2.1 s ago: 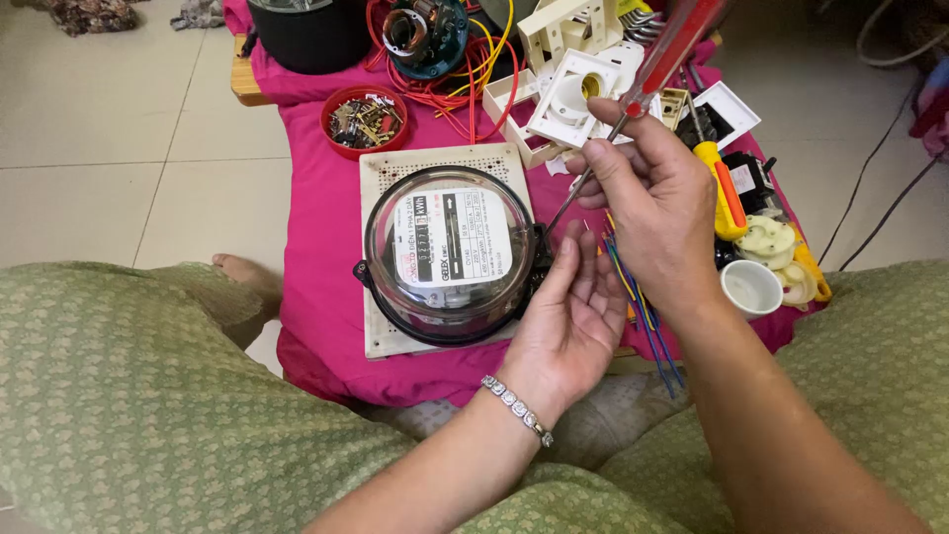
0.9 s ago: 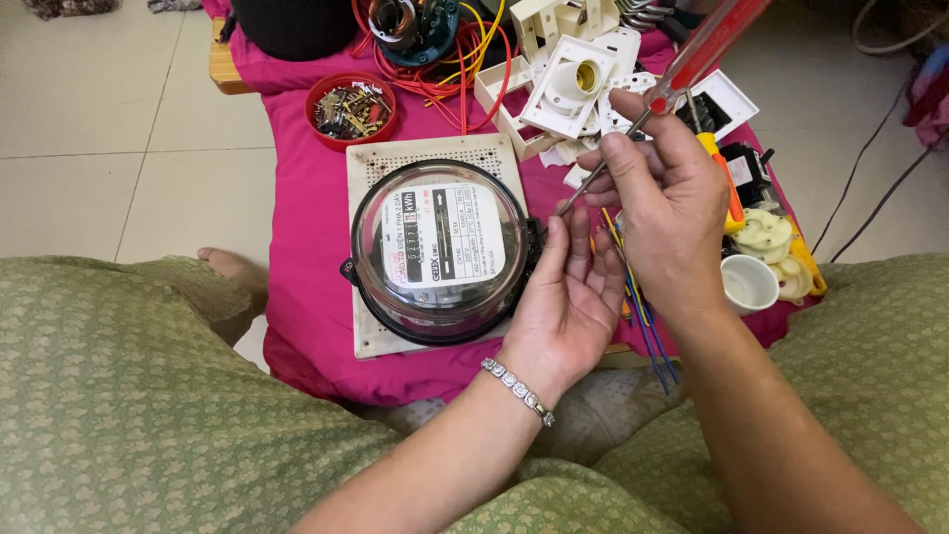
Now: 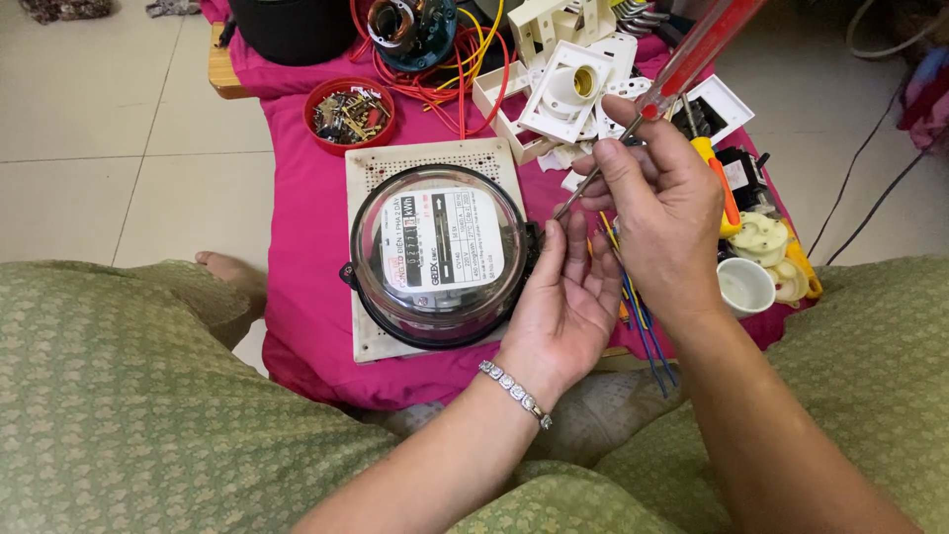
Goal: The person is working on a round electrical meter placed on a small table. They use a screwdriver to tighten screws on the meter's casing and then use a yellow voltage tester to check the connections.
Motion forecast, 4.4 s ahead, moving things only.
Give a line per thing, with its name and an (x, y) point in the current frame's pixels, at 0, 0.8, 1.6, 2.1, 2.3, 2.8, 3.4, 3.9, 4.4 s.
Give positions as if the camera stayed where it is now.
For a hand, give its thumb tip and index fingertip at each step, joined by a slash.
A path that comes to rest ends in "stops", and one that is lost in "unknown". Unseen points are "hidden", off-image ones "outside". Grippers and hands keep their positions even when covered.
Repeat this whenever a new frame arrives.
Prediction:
red-handled screwdriver: (655, 101) (575, 104) (580, 107) (586, 107) (569, 104) (583, 108) (598, 104) (625, 116) (598, 119)
left hand: (553, 228)/(575, 223) (536, 232)/(555, 231) (540, 230)/(570, 226) (538, 235)/(563, 228) (539, 234)/(568, 232) (538, 233)/(564, 231) (556, 285)/(559, 259) (545, 284)/(557, 263) (545, 283)/(554, 263)
right hand: (605, 150)/(606, 105) (544, 202)/(531, 169) (534, 200)/(541, 174) (531, 205)/(547, 206) (525, 203)/(553, 210) (533, 212)/(539, 210) (531, 201)/(558, 210) (555, 218)/(547, 208) (533, 216)/(560, 219)

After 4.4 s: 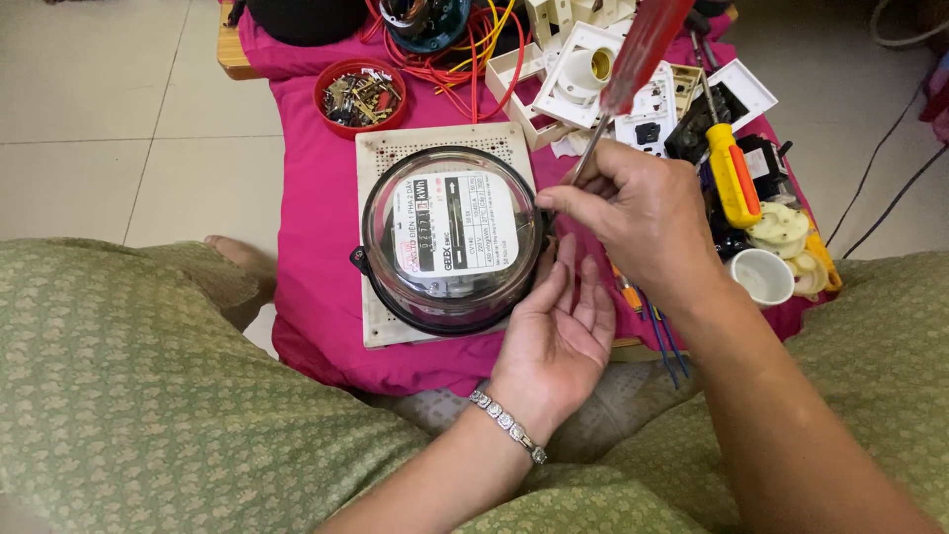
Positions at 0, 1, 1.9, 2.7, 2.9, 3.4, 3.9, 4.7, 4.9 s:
red-handled screwdriver: (618, 95) (664, 87) (547, 173) stops
left hand: (558, 266)/(567, 247) (556, 259)/(564, 239) (559, 278)/(551, 271) (551, 281)/(552, 281) (549, 277)/(552, 278) (553, 278)/(550, 276) (554, 273)/(549, 270) (552, 277)/(555, 280) (552, 281)/(553, 284)
right hand: (548, 196)/(576, 200) (584, 176)/(571, 151) (550, 242)/(547, 228) (542, 244)/(541, 231) (544, 246)/(540, 231) (549, 242)/(542, 232) stops

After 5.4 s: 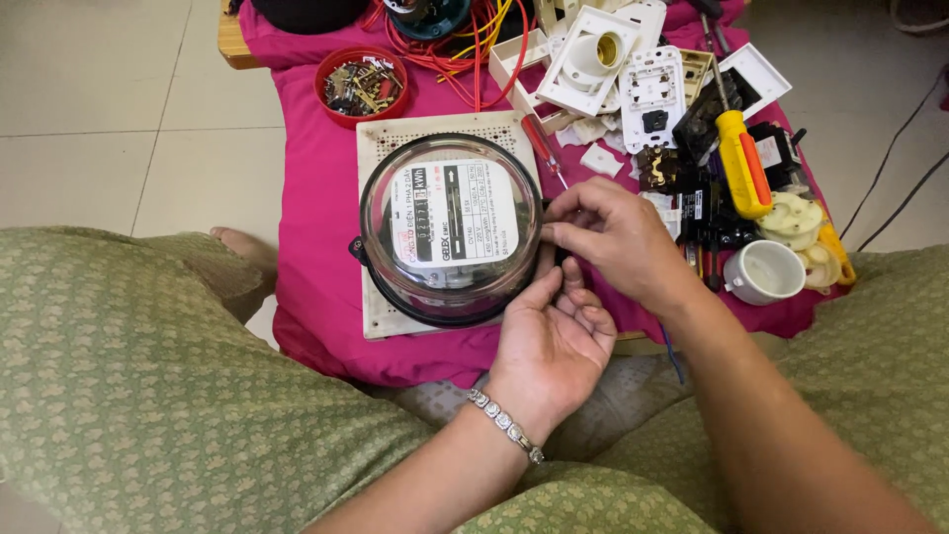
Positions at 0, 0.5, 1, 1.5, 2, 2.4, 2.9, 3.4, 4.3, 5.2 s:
left hand: (558, 270)/(558, 275) (557, 266)/(557, 269) (556, 265)/(557, 268) (556, 265)/(557, 270) (559, 255)/(557, 258) (570, 293)/(570, 262) (569, 297)/(569, 263) (520, 323)/(523, 307) (364, 251)/(377, 205) (356, 255)/(314, 221)
right hand: (550, 238)/(549, 217) (552, 232)/(544, 223) (548, 235)/(544, 218) (547, 224)/(543, 212) (579, 213)/(572, 195) (567, 247)/(557, 228) (560, 246)/(551, 226) (578, 225)/(574, 207) (557, 262)/(555, 204) (552, 268)/(550, 207)

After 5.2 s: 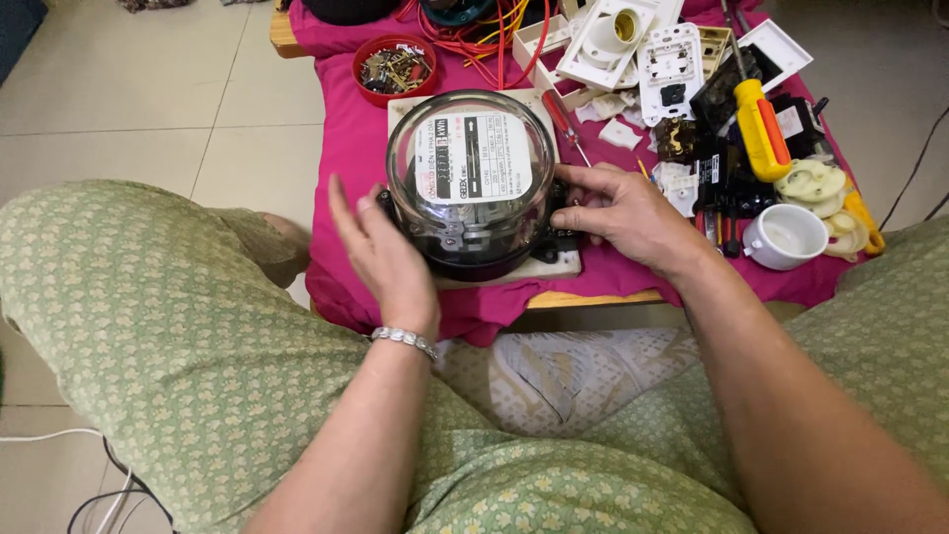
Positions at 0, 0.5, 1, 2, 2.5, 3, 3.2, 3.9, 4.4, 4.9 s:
left hand: (367, 199)/(331, 170) (370, 194)/(379, 201) stops
right hand: (554, 228)/(553, 172) (553, 228)/(550, 173) (554, 223)/(553, 168) (612, 152)/(609, 136) (577, 148)/(575, 127) (566, 171)/(561, 157) (562, 178)/(558, 160) (565, 189)/(566, 176) (561, 193)/(558, 179) (563, 194)/(558, 175)

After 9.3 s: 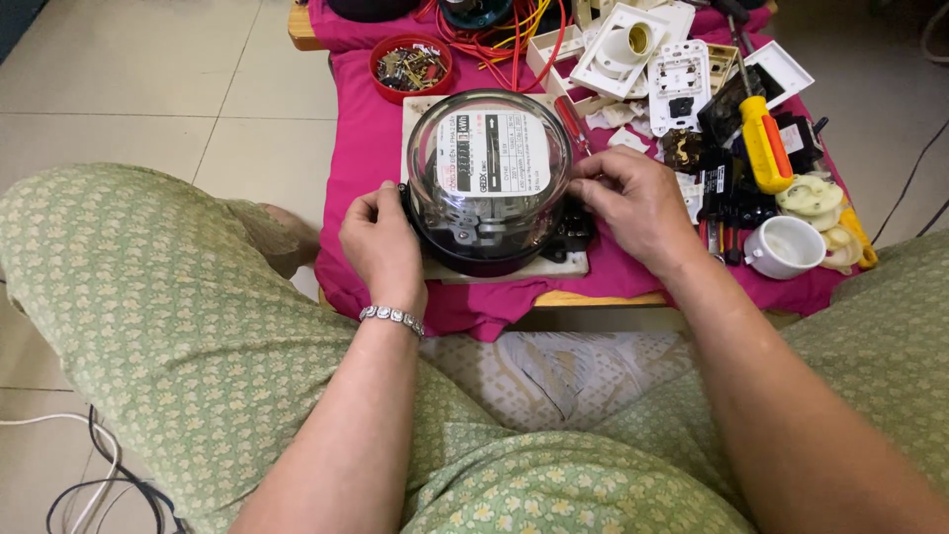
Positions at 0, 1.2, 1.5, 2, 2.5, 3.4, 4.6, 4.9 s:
right hand: (576, 189)/(573, 178) (579, 192)/(576, 176) (605, 180)/(594, 163) (565, 206)/(567, 173) (574, 196)/(570, 182) stops

